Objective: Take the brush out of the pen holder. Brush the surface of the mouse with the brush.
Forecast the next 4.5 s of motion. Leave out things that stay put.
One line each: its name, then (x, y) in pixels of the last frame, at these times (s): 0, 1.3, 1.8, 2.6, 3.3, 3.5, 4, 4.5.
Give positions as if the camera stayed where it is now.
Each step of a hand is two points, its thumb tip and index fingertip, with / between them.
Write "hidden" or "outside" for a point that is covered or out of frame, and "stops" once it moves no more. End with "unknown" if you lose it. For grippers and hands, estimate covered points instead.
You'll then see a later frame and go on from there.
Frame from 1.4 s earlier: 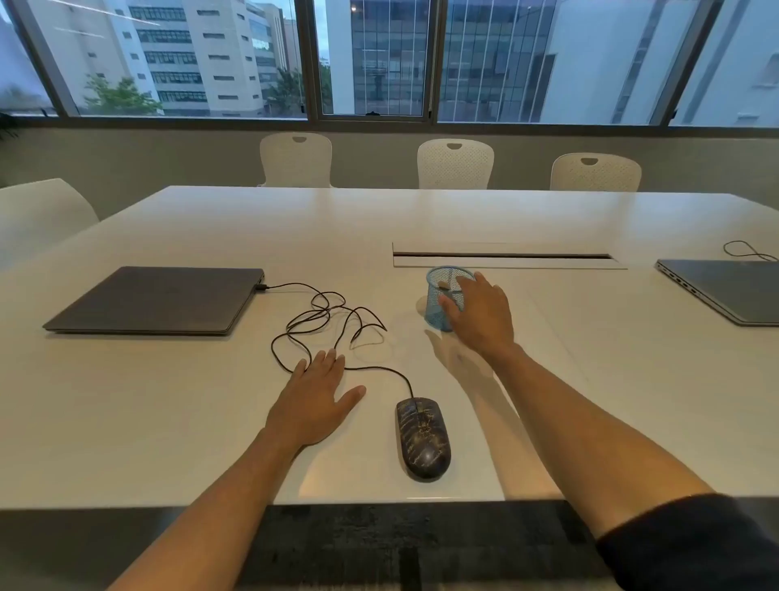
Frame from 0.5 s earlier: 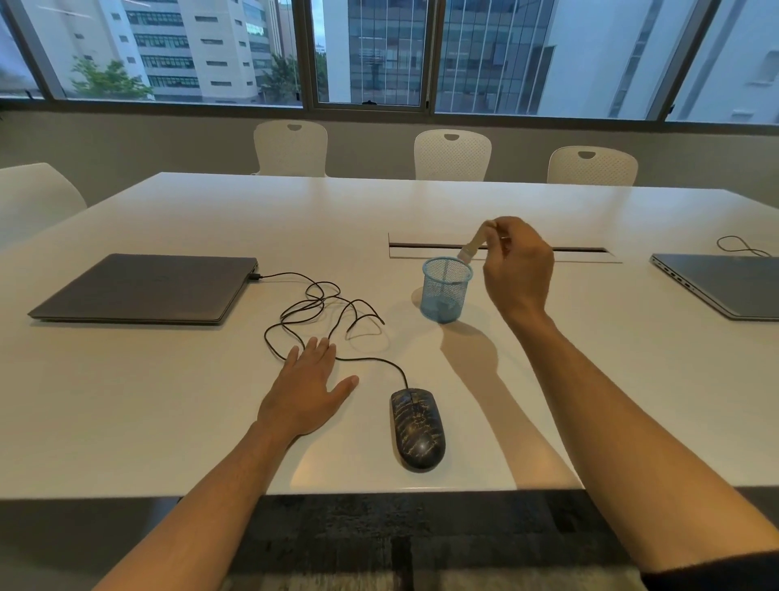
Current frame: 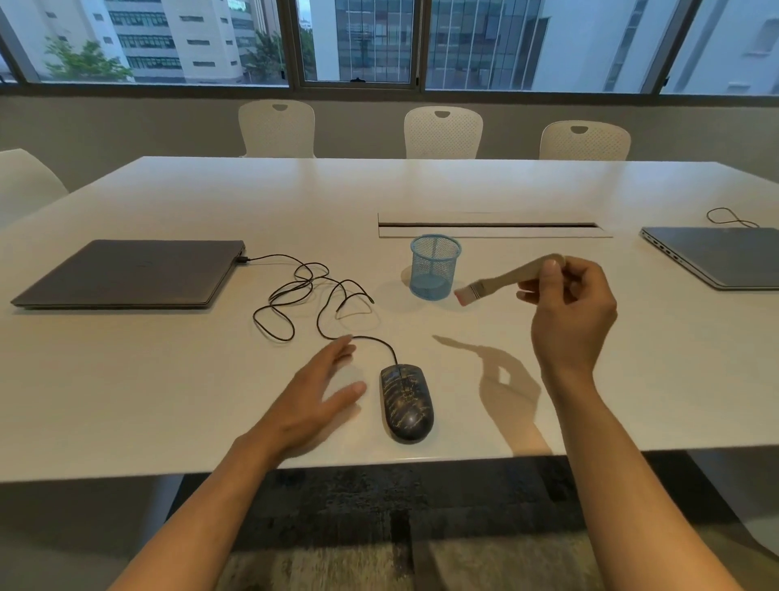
wooden brush with pink-tipped bristles: (508, 279) (524, 374) (482, 447) (493, 475) (527, 466) (509, 473) (509, 461) (504, 444)
black wired computer mouse: (407, 402) (399, 433) (401, 516) (429, 553) (434, 540) (431, 536) (429, 526) (427, 520)
left hand: (368, 388)/(353, 335) (414, 511)/(392, 372) outside/(388, 448) outside/(420, 485) outside/(420, 467) outside/(419, 468) outside/(416, 464) outside/(413, 457)
right hand: (558, 260)/(552, 261) (588, 364)/(574, 360) (545, 422)/(536, 425) (555, 441)/(548, 445) (583, 439)/(576, 442) (576, 442)/(568, 446) (569, 433)/(560, 435) (562, 422)/(553, 423)

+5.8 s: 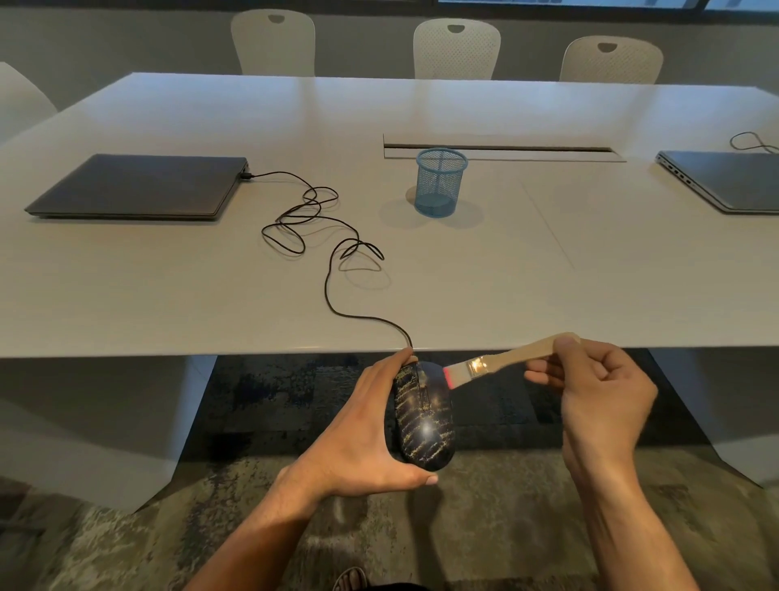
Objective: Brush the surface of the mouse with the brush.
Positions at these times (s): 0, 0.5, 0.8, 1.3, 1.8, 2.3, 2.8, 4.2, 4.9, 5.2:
wooden brush with pink-tipped bristles: (511, 357) (484, 350) (484, 349) (501, 345) (490, 367) (503, 356) (464, 345) (467, 333) (502, 352) (508, 361)
black wired computer mouse: (425, 414) (427, 417) (425, 414) (423, 417) (421, 421) (416, 422) stops
left hand: (438, 481)/(418, 348) (439, 484)/(420, 350) (437, 482)/(419, 347) (435, 484)/(414, 350) (431, 487)/(414, 353) (428, 489)/(412, 355) (425, 492)/(415, 358) (418, 485)/(405, 354) (423, 490)/(407, 356) (423, 491)/(407, 355)
right hand: (566, 336)/(558, 340) (544, 328)/(536, 332) (542, 330)/(533, 333) (550, 331)/(539, 333) (546, 351)/(536, 352) (555, 339)/(543, 341) (521, 321)/(515, 326) (518, 305)/(513, 311) (555, 327)/(549, 331) (564, 336)/(558, 340)

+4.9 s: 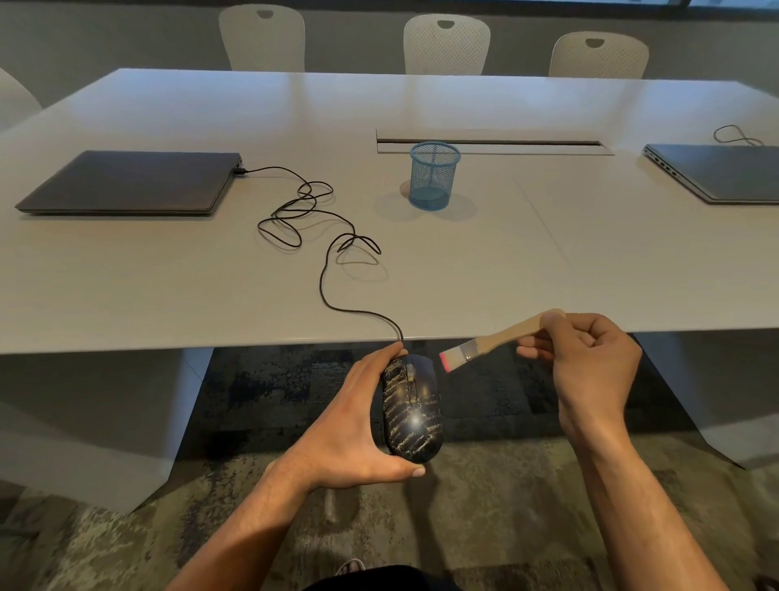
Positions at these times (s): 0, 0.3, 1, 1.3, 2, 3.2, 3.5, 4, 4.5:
wooden brush with pink-tipped bristles: (499, 339) (505, 347) (508, 353) (489, 345) (480, 356) (492, 361) (504, 359) (476, 368) (495, 385)
black wired computer mouse: (413, 407) (413, 407) (412, 416) (416, 425) (418, 425) (409, 412) (409, 414) (408, 415) (402, 409)
left hand: (425, 472)/(407, 343) (425, 473)/(407, 343) (424, 483)/(402, 351) (428, 494)/(406, 358) (430, 494)/(410, 358) (422, 478)/(404, 349) (423, 480)/(402, 349) (420, 480)/(402, 350) (415, 474)/(396, 346)
right hand: (549, 314)/(544, 317) (558, 322)/(553, 325) (562, 329)/(553, 331) (544, 321)/(539, 326) (541, 327)/(534, 330) (545, 337)/(539, 337) (566, 334)/(559, 336) (538, 339)/(532, 340) (553, 363)/(548, 361)

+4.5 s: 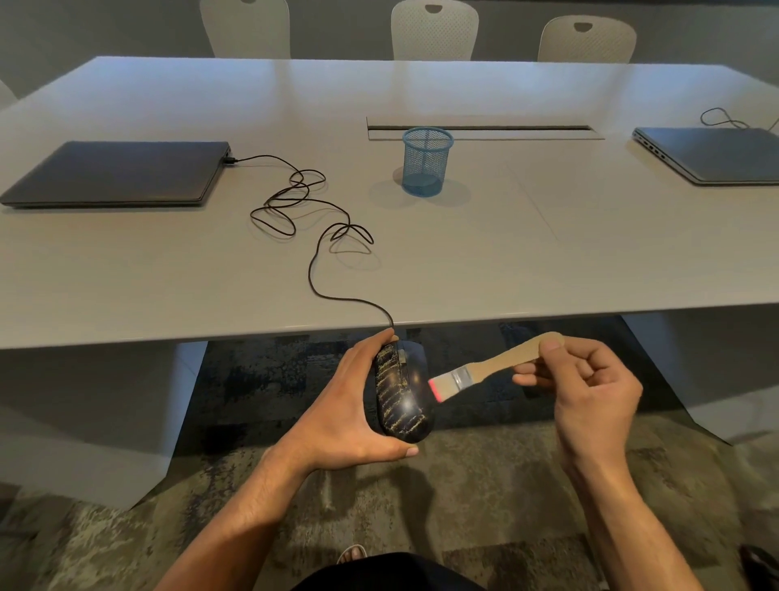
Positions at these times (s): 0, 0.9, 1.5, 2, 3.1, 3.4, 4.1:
wooden brush with pink-tipped bristles: (494, 364) (479, 392) (476, 330) (465, 315) (481, 335) (476, 392) (491, 380)
black wired computer mouse: (403, 391) (405, 387) (404, 403) (406, 414) (400, 409) stops
left hand: (418, 453)/(396, 330) (421, 448)/(401, 327) (416, 466)/(398, 341) (417, 480)/(402, 350) (411, 474)/(390, 343) stops
right hand: (550, 341)/(546, 338) (530, 353)/(524, 349) (515, 289)/(509, 288) (506, 271)/(499, 274) (532, 325)/(528, 318) (519, 359)/(510, 350) (534, 334)/(521, 331)

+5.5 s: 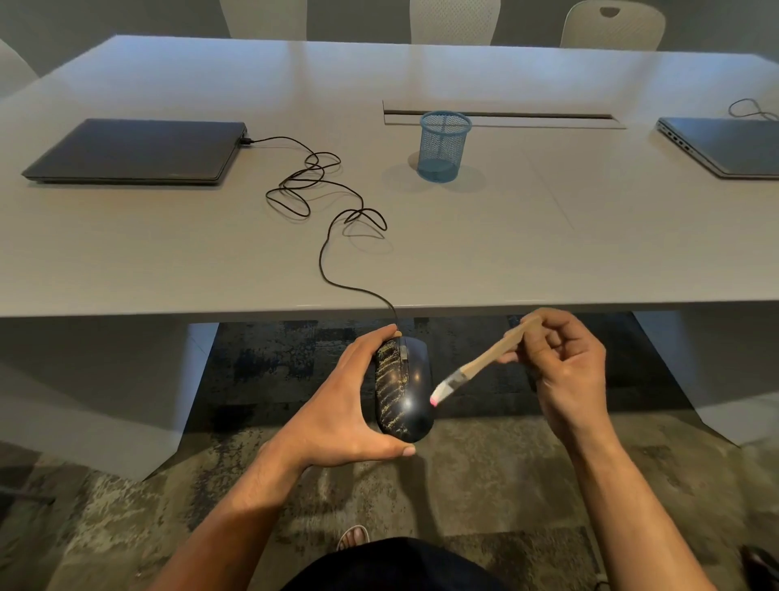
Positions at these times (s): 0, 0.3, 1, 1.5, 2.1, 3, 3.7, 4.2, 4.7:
wooden brush with pink-tipped bristles: (483, 361) (478, 333) (472, 307) (456, 275) (383, 311) (359, 318) (363, 311) (319, 289) (321, 321)
black wired computer mouse: (404, 389) (404, 393) (408, 390) (407, 391) (408, 387) (409, 378) (412, 370) stops
left hand: (415, 452)/(399, 327) (413, 455)/(399, 331) (416, 452)/(404, 330) (415, 453)/(401, 327) (419, 451)/(395, 315) (423, 435)/(392, 308) (425, 429)/(393, 303) (364, 323)/(347, 301) (318, 374)/(318, 354)
right hand: (529, 325)/(521, 319) (524, 307)/(516, 302) (516, 278)/(509, 273) (507, 258)/(504, 254) (429, 311)/(438, 307) (421, 321)/(424, 304) (423, 355)/(410, 350) stops

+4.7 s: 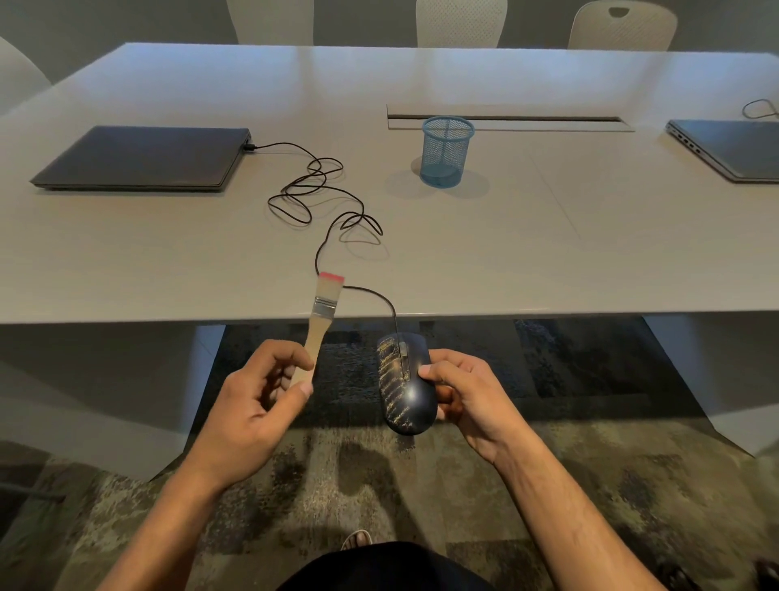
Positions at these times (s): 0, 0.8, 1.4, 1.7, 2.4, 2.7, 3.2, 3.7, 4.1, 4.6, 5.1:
wooden brush with pink-tipped bristles: (316, 331) (355, 403) (329, 405) (331, 402) (304, 393) (335, 396) (369, 408) (361, 400) (317, 360) (307, 355) (313, 342)
black wired computer mouse: (407, 383) (405, 380) (403, 378) (405, 377) (407, 377) (404, 376) (407, 370) stops
left hand: (312, 386)/(313, 366) (320, 410)/(330, 386) (298, 410)/(307, 386) (295, 400)/(305, 380) (270, 398)/(280, 376) (300, 395)/(307, 374) (355, 410)/(354, 391) (339, 405)/(344, 385) (305, 366)/(300, 352) (283, 353)/(281, 343) (294, 338)/(291, 330)
right hand: (419, 370)/(403, 363) (417, 368)/(405, 363) (416, 367)/(402, 364) (417, 364)/(404, 362) (420, 364)/(406, 359) (418, 364)/(404, 358) (420, 361)/(407, 356) (418, 358)/(406, 355) (422, 358)/(411, 359) (422, 358)/(409, 349) (421, 358)/(408, 348)

